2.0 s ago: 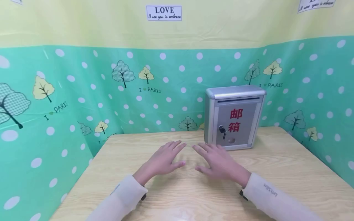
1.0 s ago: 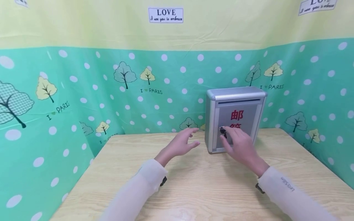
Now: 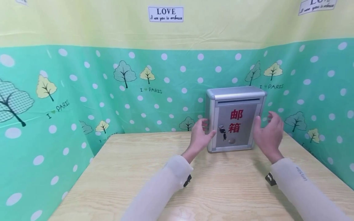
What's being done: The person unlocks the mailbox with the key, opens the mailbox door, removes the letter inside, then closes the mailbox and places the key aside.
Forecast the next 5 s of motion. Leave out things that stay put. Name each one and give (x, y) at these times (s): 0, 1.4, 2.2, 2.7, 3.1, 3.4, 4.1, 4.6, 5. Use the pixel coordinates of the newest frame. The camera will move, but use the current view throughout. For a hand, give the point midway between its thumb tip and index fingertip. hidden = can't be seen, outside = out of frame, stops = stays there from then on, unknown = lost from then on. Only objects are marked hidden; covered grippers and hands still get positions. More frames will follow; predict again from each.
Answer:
silver metal mailbox: (235, 120) (235, 120) (235, 119) (235, 113) (228, 110) (220, 109) (202, 110) (194, 112) (191, 115)
left hand: (210, 125) (213, 126) (213, 123) (211, 118) (203, 116) (194, 114) (177, 114) (171, 117) (168, 119)
right hand: (264, 114) (258, 120) (259, 119) (259, 115) (251, 112) (242, 112) (224, 111) (216, 113) (212, 115)

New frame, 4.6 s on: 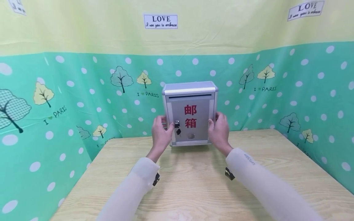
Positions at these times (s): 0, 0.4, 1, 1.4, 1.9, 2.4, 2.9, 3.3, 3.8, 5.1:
silver metal mailbox: (190, 115) (187, 117) (186, 120) stops
left hand: (168, 120) (165, 122) (165, 125) (165, 126) (165, 126) (164, 126) stops
right hand: (211, 116) (207, 117) (206, 120) (206, 121) (205, 121) (206, 121) (204, 121) (189, 128) (174, 131) (169, 133)

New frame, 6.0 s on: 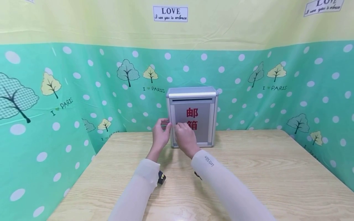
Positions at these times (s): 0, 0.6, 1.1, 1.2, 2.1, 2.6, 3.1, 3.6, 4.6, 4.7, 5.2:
bunch of black-headed keys: hidden hidden (180, 128) (181, 128) (182, 128) (182, 128) (181, 128) (182, 130) (186, 136) (187, 137) (195, 144)
right hand: (173, 129) (174, 128) (174, 127) (175, 126) (175, 126) (175, 126) (176, 129) (177, 132) (182, 138) (184, 139) (191, 143)

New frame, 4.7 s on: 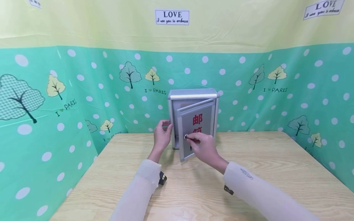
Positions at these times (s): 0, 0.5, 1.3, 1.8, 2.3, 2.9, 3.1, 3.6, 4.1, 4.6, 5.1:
bunch of black-headed keys: (188, 138) (196, 144) (213, 149) (218, 150) (226, 149) stops
left hand: (169, 123) (169, 123) (169, 123) (169, 123) (169, 123) (167, 122) (172, 122) (190, 128) (185, 126) (187, 125) (190, 124)
right hand: (185, 140) (192, 144) (208, 147) (214, 148) (222, 147) stops

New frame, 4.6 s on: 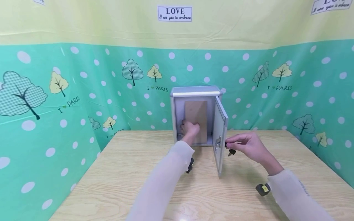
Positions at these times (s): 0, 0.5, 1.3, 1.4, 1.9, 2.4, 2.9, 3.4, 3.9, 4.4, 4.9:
brown paper envelope: (196, 121) (201, 120) (206, 119) (206, 119) (202, 121) (192, 124) (184, 123) (177, 122) (167, 121) (158, 122) (156, 129)
left hand: (189, 123) (192, 122) (201, 130) (201, 131) (197, 130) (187, 127) (179, 123) (173, 123) (163, 123) (153, 124) (150, 128)

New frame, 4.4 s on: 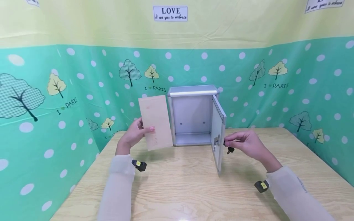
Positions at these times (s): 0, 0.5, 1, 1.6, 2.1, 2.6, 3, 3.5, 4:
brown paper envelope: (156, 122) (155, 129) (155, 132) (152, 137) (151, 140) (151, 142) (151, 143) (152, 144) (154, 148)
left hand: (151, 124) (149, 128) (149, 132) (146, 133) (144, 136) (145, 139) (143, 139) (141, 141) (140, 143)

